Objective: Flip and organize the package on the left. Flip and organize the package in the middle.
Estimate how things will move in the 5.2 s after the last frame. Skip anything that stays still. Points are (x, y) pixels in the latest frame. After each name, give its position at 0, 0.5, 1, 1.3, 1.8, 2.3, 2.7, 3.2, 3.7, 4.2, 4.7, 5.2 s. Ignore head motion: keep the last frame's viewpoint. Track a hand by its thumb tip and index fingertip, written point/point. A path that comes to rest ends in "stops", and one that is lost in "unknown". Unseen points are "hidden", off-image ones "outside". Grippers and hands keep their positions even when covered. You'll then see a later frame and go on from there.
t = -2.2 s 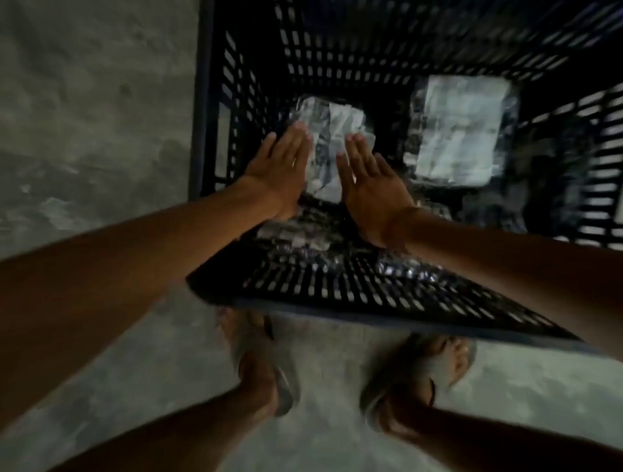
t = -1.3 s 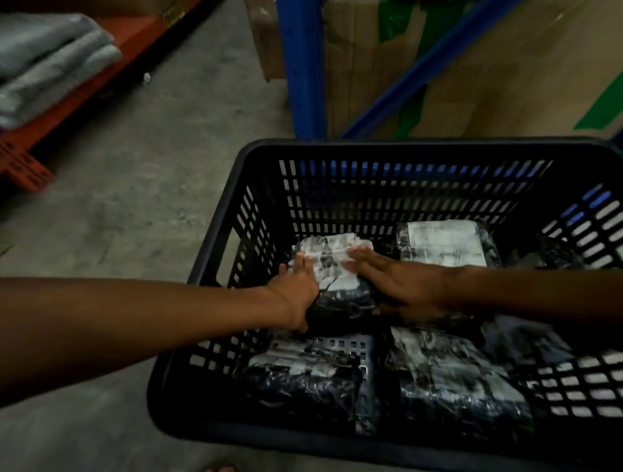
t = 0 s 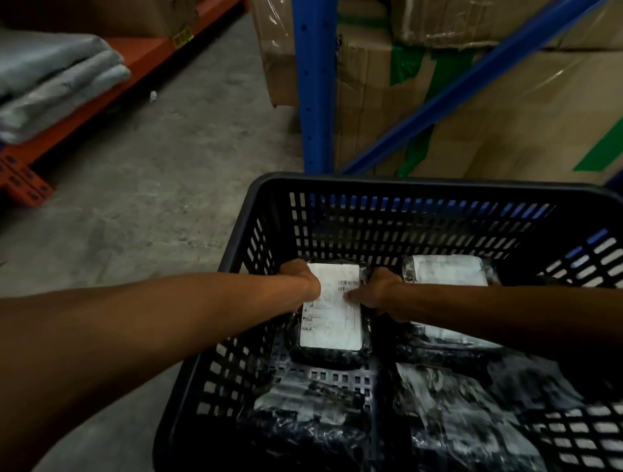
black plastic parcel with white label: (331, 309) (325, 314) (328, 358) stops
black plastic parcel with barcode label: (307, 420) (307, 420) (307, 420) (315, 423) (359, 327) (347, 306) (333, 303) (355, 341) stops
black plastic parcel with red-stained label: (450, 292) (450, 292) (450, 292) (450, 292) (450, 292) (450, 292) (450, 292) (451, 299) (451, 292) (389, 283) (327, 278) (326, 284)
right hand: (342, 299)/(353, 290) (351, 308)/(347, 307) (352, 379)/(340, 329) (335, 445)/(339, 422) (416, 237)/(388, 275) (341, 283)/(355, 279) (334, 288)/(349, 278) (482, 344)/(474, 277) (486, 329)/(474, 276) (458, 217)/(437, 252) (339, 251)/(349, 261) (433, 265)/(420, 263)

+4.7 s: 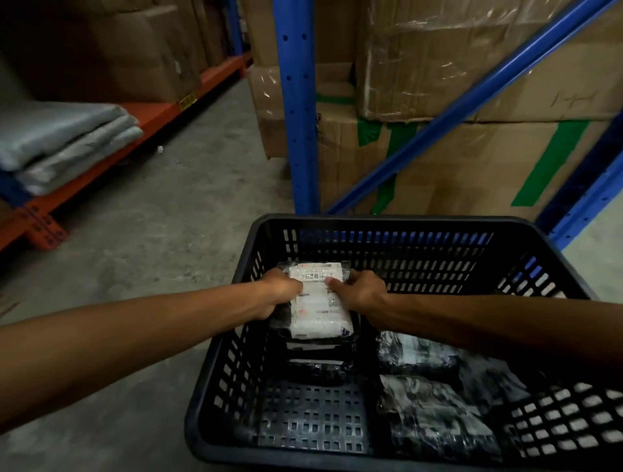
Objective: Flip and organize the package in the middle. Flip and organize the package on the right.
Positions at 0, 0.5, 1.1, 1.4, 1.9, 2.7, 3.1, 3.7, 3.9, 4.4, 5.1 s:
black plastic parcel with plain white label: (417, 348) (417, 348) (415, 322) (415, 324) (444, 314) (431, 329) (405, 328) (408, 328) (425, 369) stops
black plastic parcel with smudged label: (436, 418) (436, 418) (436, 418) (436, 418) (436, 418) (436, 418) (436, 418) (436, 418) (436, 418) (432, 416) (448, 323)
left hand: (302, 290)/(299, 287) (357, 283)/(340, 252) (398, 349)/(400, 312) (379, 353)/(400, 313) (412, 266)/(416, 276) (392, 307)/(371, 291) (393, 314)/(361, 289) (397, 343)/(383, 300) (379, 405)/(414, 353) (386, 433)/(396, 380) (410, 295)/(390, 316)
right hand: (326, 276)/(335, 285) (403, 285)/(393, 284) (425, 355)/(424, 321) (440, 350)/(425, 318) (476, 275)/(454, 272) (423, 300)/(452, 291) (406, 303)/(425, 303) (436, 321)/(430, 285) (445, 372)/(428, 335) (473, 437)/(441, 400) (446, 290)/(454, 303)

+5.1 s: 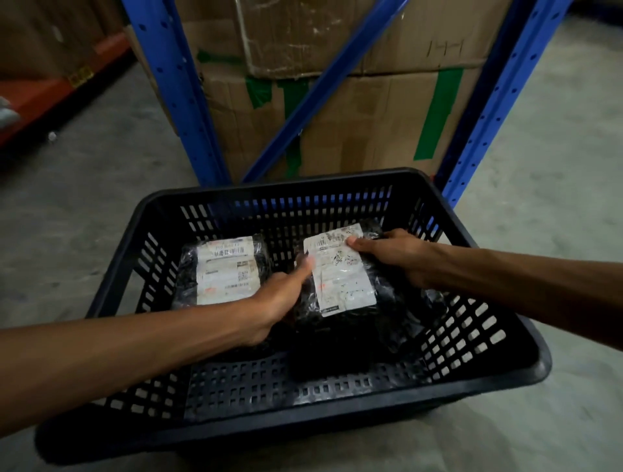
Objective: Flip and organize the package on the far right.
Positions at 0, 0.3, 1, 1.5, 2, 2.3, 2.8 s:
black plastic parcel with smudged label: (339, 274) (328, 272) (324, 273) (323, 281) stops
black plastic parcel with large barcode label: (414, 302) (414, 302) (414, 302) (401, 296) (401, 305) (362, 260) (326, 257)
left hand: (310, 254)/(303, 280) (313, 283)/(307, 283) (334, 292)/(315, 254) (415, 349)/(409, 352) (404, 325)/(385, 338) (292, 230)/(315, 248) (298, 245)/(288, 245)
right hand: (343, 244)/(355, 256) (328, 243)/(339, 250) (347, 258)/(355, 251) (407, 299)/(385, 286) (422, 302)/(391, 290) (360, 180)/(350, 208) (336, 233)/(337, 238)

